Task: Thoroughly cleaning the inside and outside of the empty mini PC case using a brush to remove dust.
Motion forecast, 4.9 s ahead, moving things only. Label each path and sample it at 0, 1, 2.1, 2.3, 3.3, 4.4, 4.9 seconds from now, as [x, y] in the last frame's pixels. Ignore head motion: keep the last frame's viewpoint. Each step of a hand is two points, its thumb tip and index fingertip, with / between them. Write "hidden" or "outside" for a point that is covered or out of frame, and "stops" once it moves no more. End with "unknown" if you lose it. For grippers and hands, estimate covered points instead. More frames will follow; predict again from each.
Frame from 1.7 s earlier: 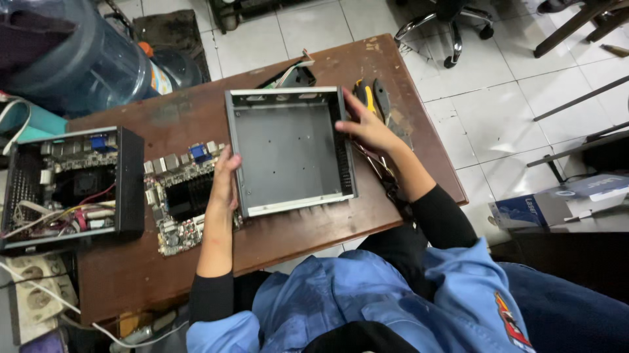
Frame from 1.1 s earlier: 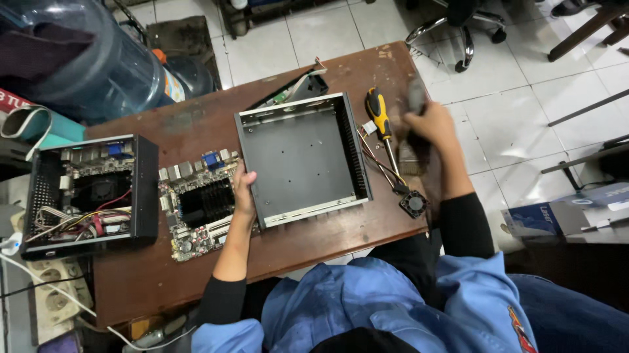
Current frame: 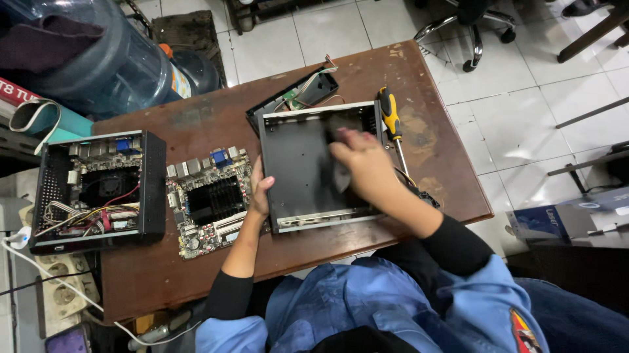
paintbrush with dark handle: [342, 152] [362, 199] [377, 224] [377, 228] [316, 245] [314, 215] [314, 223]
left hand: [274, 180]/[272, 150] [269, 193]/[254, 149] [269, 182]/[246, 151] [271, 181]/[247, 152] [267, 190]/[245, 153] [273, 192]/[248, 151] [277, 198]/[259, 158]
right hand: [337, 156]/[330, 149] [380, 219]/[348, 193] [378, 245]/[372, 228] [375, 242]/[367, 228] [303, 249]/[298, 239] [305, 209]/[299, 214] [308, 227]/[305, 230]

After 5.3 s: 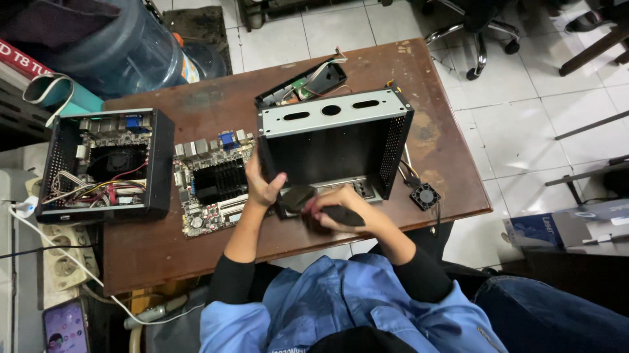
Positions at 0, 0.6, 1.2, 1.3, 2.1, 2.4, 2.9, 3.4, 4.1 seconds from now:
empty black mini PC case: [332, 150] [334, 150] [333, 151] [334, 151] [326, 147] [326, 147] [324, 147] [324, 145] [316, 144]
paintbrush with dark handle: [319, 208] [317, 207] [329, 180] [328, 186] [325, 189] [309, 199] [310, 191] [325, 177] [300, 128]
left hand: [286, 177]/[268, 138] [286, 179]/[267, 139] [286, 179]/[269, 141] [285, 178]/[270, 142] [271, 179]/[267, 147] [272, 177]/[268, 147] [269, 173]/[267, 144] [271, 173]/[266, 142] [265, 141]/[267, 129]
right hand: [311, 218]/[315, 221] [305, 213]/[306, 218] [321, 168]/[308, 182] [325, 173]/[313, 188] [309, 184]/[303, 188] [302, 196]/[297, 201] [305, 186]/[300, 193] [309, 169]/[303, 176] [293, 125]/[281, 122]

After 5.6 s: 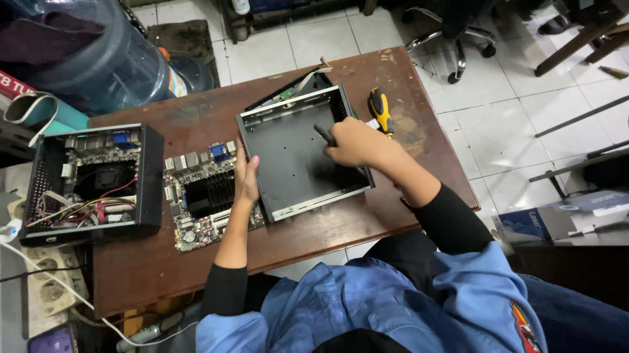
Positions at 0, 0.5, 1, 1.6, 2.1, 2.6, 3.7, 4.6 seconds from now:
paintbrush with dark handle: [332, 144] [335, 129] [333, 126] [337, 125] [343, 130] [351, 152] [294, 163] [294, 154]
right hand: [330, 152]/[337, 146] [330, 135]/[335, 124] [331, 136]/[326, 129] [332, 124]/[328, 117] [336, 129]/[330, 117] [345, 153]/[339, 141] [286, 163]/[294, 168] [295, 130]/[280, 142]

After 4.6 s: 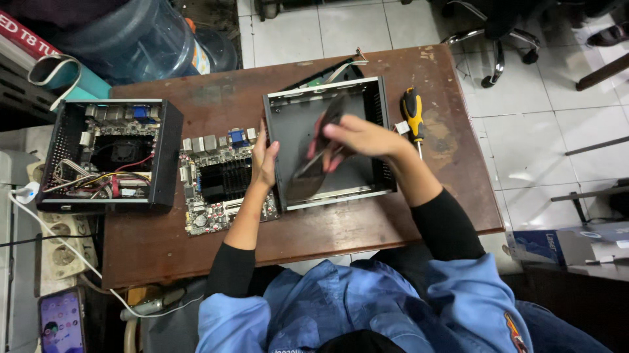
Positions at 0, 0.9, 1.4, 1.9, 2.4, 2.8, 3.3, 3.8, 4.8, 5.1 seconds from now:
paintbrush with dark handle: [318, 152] [334, 158] [323, 148] [320, 161] [305, 137] [304, 142] [302, 153] [340, 138] [316, 140] [304, 155]
right hand: [323, 128]/[306, 137] [350, 136]/[342, 148] [334, 130]/[325, 142] [323, 143]/[319, 155] [300, 152]/[309, 141] [295, 150]/[303, 148] [298, 161]/[295, 150] [332, 156]/[331, 147] [310, 158]/[310, 148] [296, 159]/[293, 150]

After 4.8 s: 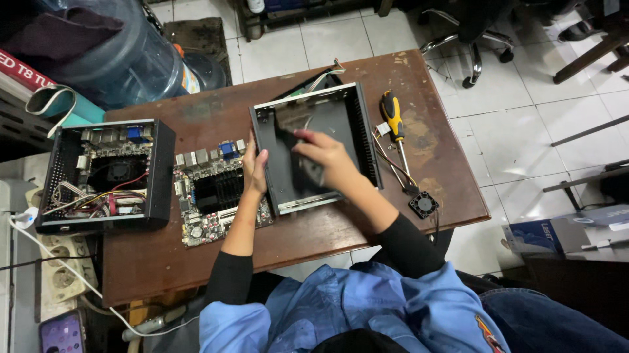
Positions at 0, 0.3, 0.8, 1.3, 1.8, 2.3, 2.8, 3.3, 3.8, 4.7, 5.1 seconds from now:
empty black mini PC case: [314, 148] [315, 147] [309, 147] [313, 157] [320, 163] [343, 163] [339, 166] [323, 168] [346, 179] [323, 160] [325, 158]
paintbrush with dark handle: [300, 142] [290, 157] [351, 162] [474, 215] [430, 195] [415, 193] [402, 209] [459, 233] [476, 217] [433, 204] [440, 209]
left hand: [265, 150]/[254, 125] [265, 150]/[252, 126] [264, 148]/[254, 129] [266, 171]/[245, 128] [256, 176]/[253, 147] [293, 156]/[289, 147] [388, 243]/[359, 228] [291, 214]/[278, 211] [366, 254]/[337, 242] [277, 193]/[269, 186] [275, 189]/[267, 184]
right hand: [296, 159]/[295, 150] [282, 160]/[280, 153] [348, 172]/[345, 165] [521, 214]/[509, 208] [439, 191]/[415, 165] [400, 187]/[404, 160] [386, 202]/[396, 175] [476, 222]/[453, 210] [500, 232]/[498, 226] [440, 216]/[454, 204] [458, 218]/[467, 206]

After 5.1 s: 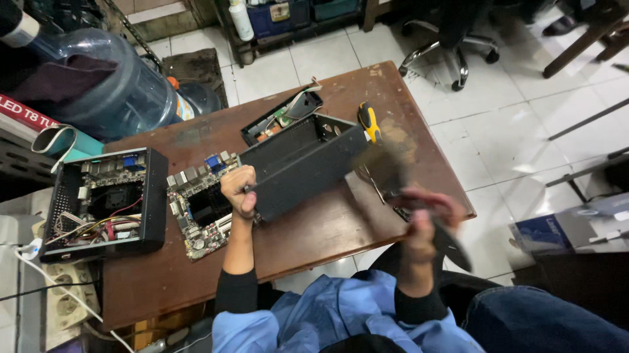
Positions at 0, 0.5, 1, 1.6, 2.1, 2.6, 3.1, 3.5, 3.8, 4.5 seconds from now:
empty black mini PC case: [303, 165] [281, 159] [272, 156] [273, 156] [268, 156] [265, 157] [258, 155] [259, 152] [261, 152] [267, 161]
paintbrush with dark handle: [411, 203] [412, 196] [355, 190] [316, 191] [290, 146] [325, 124] [360, 144] [337, 151] [249, 173] [352, 195]
left hand: [256, 198]/[251, 194] [197, 165]/[212, 163] [190, 160]/[208, 160] [195, 159]/[207, 158] [195, 160]/[207, 155] [191, 159]/[206, 153] [182, 152]/[198, 146] [181, 154]/[198, 150] [182, 160]/[199, 153] [193, 177]/[212, 162]
right hand: [428, 210]/[435, 198] [438, 209]/[450, 196] [374, 191]/[376, 178] [327, 206]/[321, 202] [291, 152]/[288, 150] [312, 122]/[313, 125] [351, 140]/[351, 141] [330, 157]/[330, 153] [242, 178]/[240, 176] [357, 205]/[347, 199]

